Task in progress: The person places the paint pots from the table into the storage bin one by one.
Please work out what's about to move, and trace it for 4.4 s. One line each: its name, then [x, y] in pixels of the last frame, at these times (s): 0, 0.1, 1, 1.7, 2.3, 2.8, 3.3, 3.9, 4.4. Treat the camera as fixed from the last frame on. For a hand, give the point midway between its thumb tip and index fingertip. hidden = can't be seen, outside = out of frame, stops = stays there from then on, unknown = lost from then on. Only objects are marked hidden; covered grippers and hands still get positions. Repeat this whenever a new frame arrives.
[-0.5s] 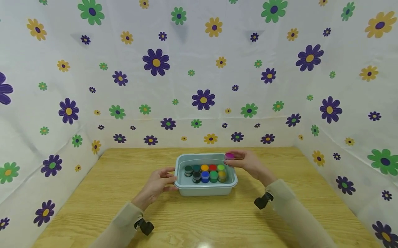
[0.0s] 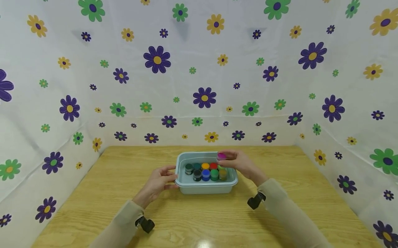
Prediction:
magenta paint pot: [222, 157] [221, 157] [201, 164] [190, 171] [189, 174] stops
left hand: [180, 170] [179, 169] [179, 170] [180, 169] [180, 170] [180, 170] [179, 169] [175, 163] [175, 161]
right hand: [219, 157] [217, 157] [199, 163] [188, 170] [188, 173] [188, 173] [193, 169] [207, 157] [220, 154]

